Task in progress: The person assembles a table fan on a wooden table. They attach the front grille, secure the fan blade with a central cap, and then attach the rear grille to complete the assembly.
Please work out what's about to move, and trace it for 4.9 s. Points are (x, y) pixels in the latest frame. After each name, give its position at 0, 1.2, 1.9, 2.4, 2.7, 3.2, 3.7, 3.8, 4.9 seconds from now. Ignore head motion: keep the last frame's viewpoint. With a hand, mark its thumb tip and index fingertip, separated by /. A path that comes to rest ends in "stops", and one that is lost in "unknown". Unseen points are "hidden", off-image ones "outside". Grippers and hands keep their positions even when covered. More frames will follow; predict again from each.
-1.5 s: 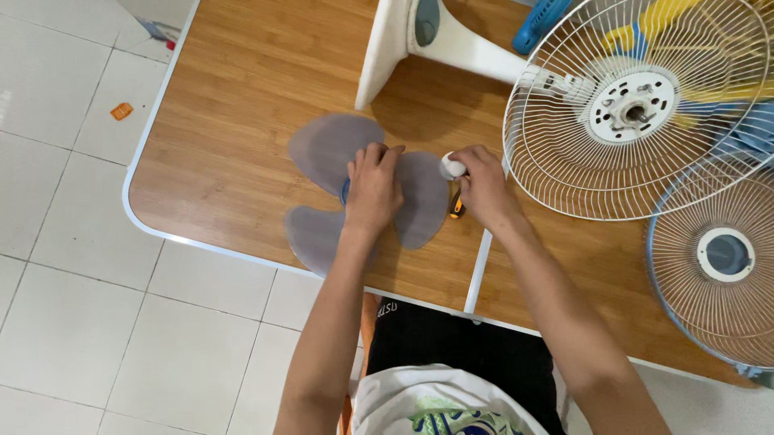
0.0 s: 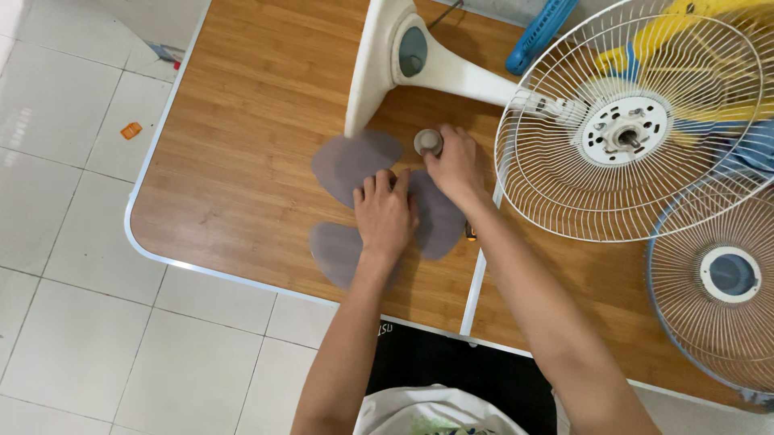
translucent blue-grey fan blade: (382, 211) (394, 222) (398, 221) (405, 219) (409, 219) (422, 231) (432, 233) (432, 234) (448, 241)
orange and black screwdriver: (469, 228) (486, 220) (429, 182) (391, 184) (397, 194) (395, 180) (378, 162) (377, 164) (362, 166)
left hand: (410, 199)/(407, 169) (416, 226)/(403, 198) (425, 195)/(428, 172) (380, 200)/(386, 177) (390, 205)/(392, 190) (381, 187)/(385, 173) (367, 181)/(373, 158) (370, 183)/(372, 156) (430, 228)/(427, 188)
right hand: (427, 151)/(435, 132) (480, 229)/(488, 201) (437, 192)/(444, 169) (398, 229)/(410, 193) (397, 235)/(410, 198) (416, 251)/(422, 204) (433, 257)/(426, 210) (436, 257)/(426, 208) (453, 258)/(445, 205)

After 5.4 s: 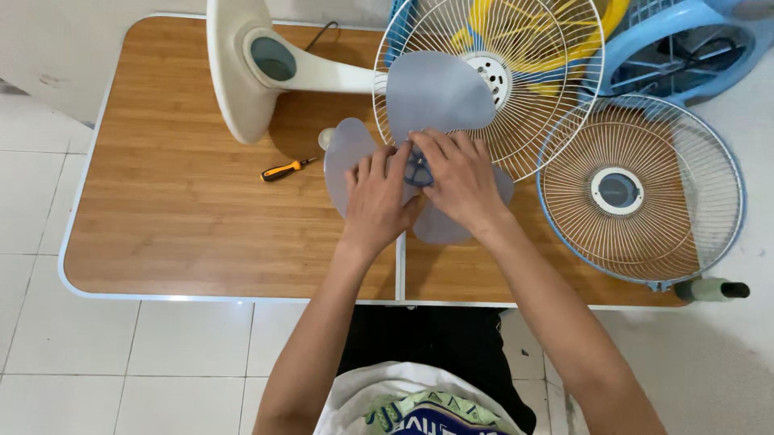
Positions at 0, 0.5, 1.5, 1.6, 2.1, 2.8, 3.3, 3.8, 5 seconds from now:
translucent blue-grey fan blade: (417, 166) (469, 151) (496, 78) (496, 78) (493, 74) (489, 75) (487, 73) (486, 77) (485, 83)
left hand: (420, 201)/(407, 143) (463, 181)/(459, 125) (483, 117)/(494, 52) (481, 118)/(493, 51) (471, 107)/(494, 50) (467, 101)/(496, 49) (473, 83)/(493, 48) (475, 84)/(490, 53) (412, 113)/(413, 88)
right hand: (426, 188)/(413, 135) (478, 176)/(474, 126) (503, 111)/(517, 67) (502, 111)/(517, 66) (498, 101)/(516, 67) (493, 89)/(507, 76) (493, 82)/(506, 76) (490, 83)/(506, 76) (431, 119)/(431, 109)

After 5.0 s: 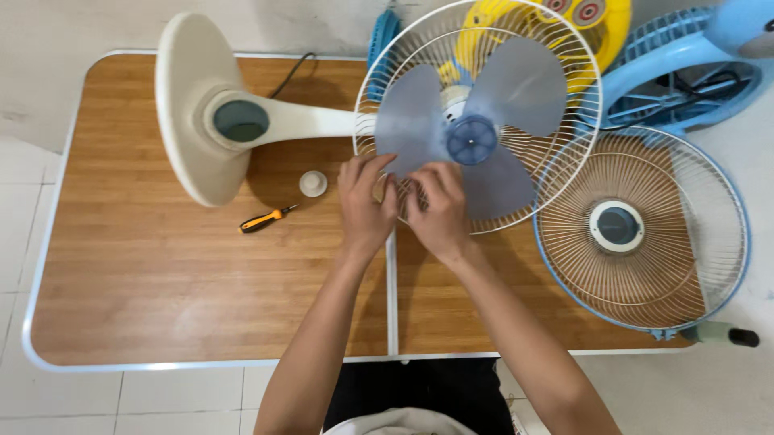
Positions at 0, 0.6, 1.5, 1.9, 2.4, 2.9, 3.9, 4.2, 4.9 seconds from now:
white round blade cap: (313, 184) (316, 183) (343, 187) (414, 171) (475, 162) (475, 142) stops
left hand: (392, 177)/(392, 154) (315, 200)/(308, 168) (349, 201)/(331, 179) (415, 189)/(404, 164) (476, 180)/(469, 155) (472, 163)/(470, 135) (474, 161)/(477, 126) (477, 160)/(471, 137) (479, 156)/(473, 134)
right hand: (413, 183)/(413, 174) (338, 206)/(331, 170) (351, 198)/(343, 177) (417, 175)/(422, 152) (477, 171)/(485, 152) (482, 157)/(489, 138) (481, 147)/(488, 136) (479, 146)/(502, 128) (474, 148)/(496, 124)

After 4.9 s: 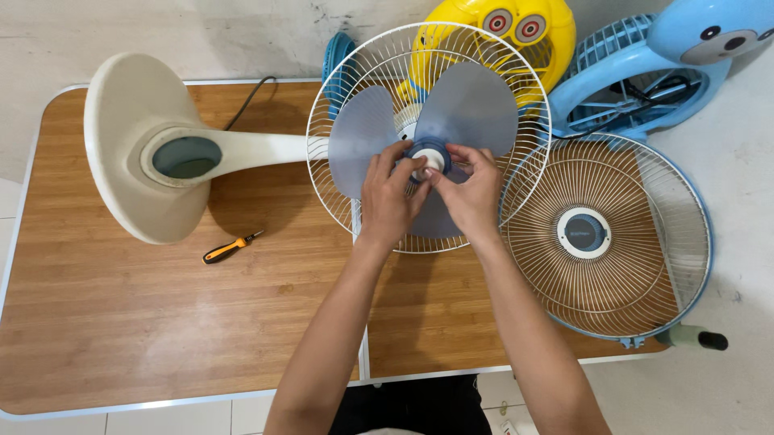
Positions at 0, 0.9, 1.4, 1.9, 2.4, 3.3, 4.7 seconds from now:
left hand: (432, 181)/(422, 161) (433, 178)/(420, 163) (428, 186)/(424, 161) (427, 187)/(430, 155) (434, 176)/(416, 165) (437, 184)/(418, 164) (411, 179)/(434, 158)
right hand: (428, 172)/(448, 147) (428, 173)/(450, 147) (427, 175)/(446, 147) (428, 174)/(444, 146) (429, 172)/(443, 145) (434, 168)/(443, 145) (447, 166)/(443, 142)

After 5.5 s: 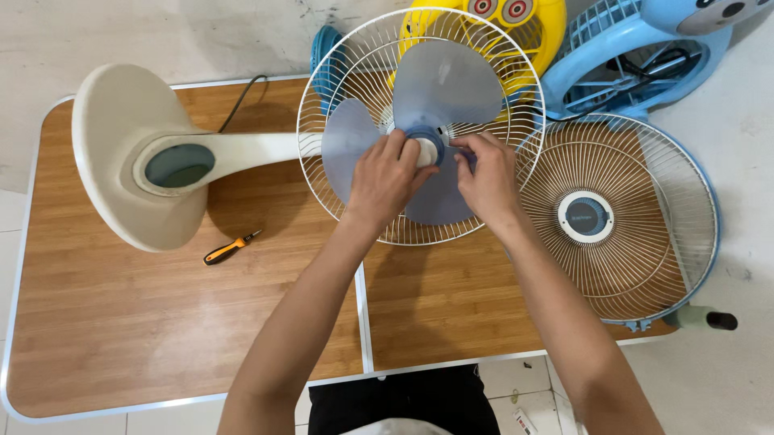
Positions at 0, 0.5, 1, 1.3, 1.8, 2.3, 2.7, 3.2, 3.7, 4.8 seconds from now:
left hand: (433, 172)/(413, 153) (414, 172)/(428, 154) (431, 159)/(414, 157) (424, 176)/(407, 147) (424, 176)/(398, 154) (440, 161)/(409, 173) (428, 167)/(416, 153) (442, 162)/(410, 159) (436, 165)/(409, 155) (444, 157)/(412, 165)

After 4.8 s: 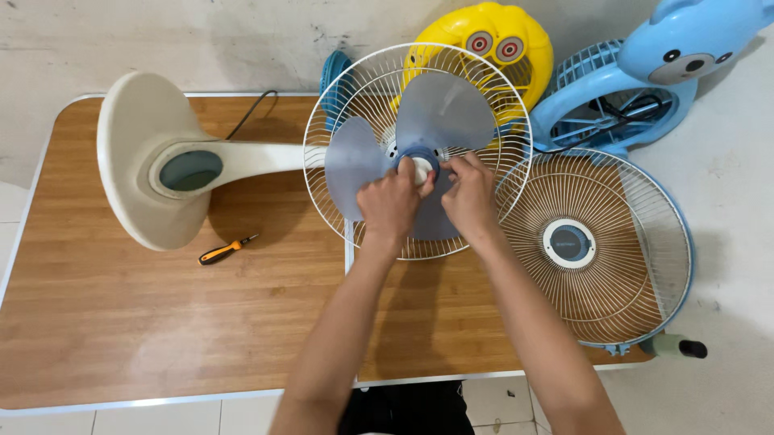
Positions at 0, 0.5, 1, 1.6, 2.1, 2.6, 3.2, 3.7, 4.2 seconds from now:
blue-rimmed wire fan grille: (568, 243) (568, 243) (568, 243) (568, 243) (568, 243) (577, 246) (585, 264) (614, 279) (610, 301)
left hand: (436, 176)/(405, 182) (429, 188)/(405, 167) (436, 171)/(407, 178) (464, 219)/(452, 202) (524, 336)/(544, 309) (543, 337)/(548, 329) (568, 359)/(568, 348) (613, 356)/(611, 349) (572, 310)/(565, 311)
right hand: (458, 182)/(442, 166) (460, 184)/(443, 167) (460, 186)/(445, 169) (509, 244)/(508, 224) (608, 332)/(586, 308) (589, 370)/(593, 350) (625, 388)/(613, 369) (691, 383)/(688, 364) outside

